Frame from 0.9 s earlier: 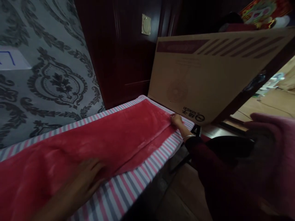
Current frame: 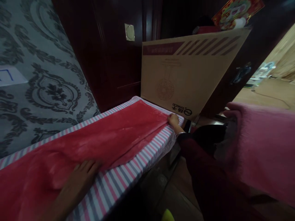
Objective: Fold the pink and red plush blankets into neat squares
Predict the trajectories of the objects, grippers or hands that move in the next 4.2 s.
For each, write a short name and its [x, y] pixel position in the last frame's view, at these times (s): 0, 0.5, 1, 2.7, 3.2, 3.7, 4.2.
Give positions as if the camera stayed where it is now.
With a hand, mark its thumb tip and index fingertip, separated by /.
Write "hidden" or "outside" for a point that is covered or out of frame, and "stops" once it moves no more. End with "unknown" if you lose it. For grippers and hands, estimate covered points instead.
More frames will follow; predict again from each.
red plush blanket: [62, 158] [65, 163] [66, 164] [68, 158] [72, 159] [105, 157] [119, 146]
left hand: [91, 173]/[100, 165] [103, 169]/[110, 167] [109, 171]/[113, 169] [110, 155]/[118, 148] [128, 148]/[130, 151] [129, 111]/[126, 112] [139, 107]/[141, 107]
right hand: [169, 118]/[169, 117] [170, 110]/[169, 109] [171, 117]/[170, 117] [168, 96]/[168, 94] [173, 114]/[172, 113] stops

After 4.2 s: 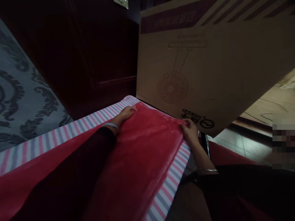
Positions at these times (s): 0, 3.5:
right hand: [182, 125]/[181, 121] outside

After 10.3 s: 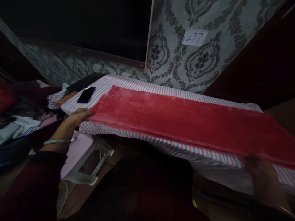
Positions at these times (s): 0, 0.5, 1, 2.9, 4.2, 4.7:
red plush blanket: hidden [190, 124] [190, 120] [159, 98] [167, 97] [187, 107]

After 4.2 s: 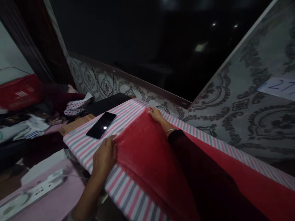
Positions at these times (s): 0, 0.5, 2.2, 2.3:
red plush blanket: [235, 169] outside outside outside
left hand: [115, 143]/[115, 135] [116, 141]/[115, 133] [155, 186]/[159, 175] [158, 191]/[162, 180]
right hand: [149, 112]/[148, 110] [191, 135]/[189, 129] outside outside

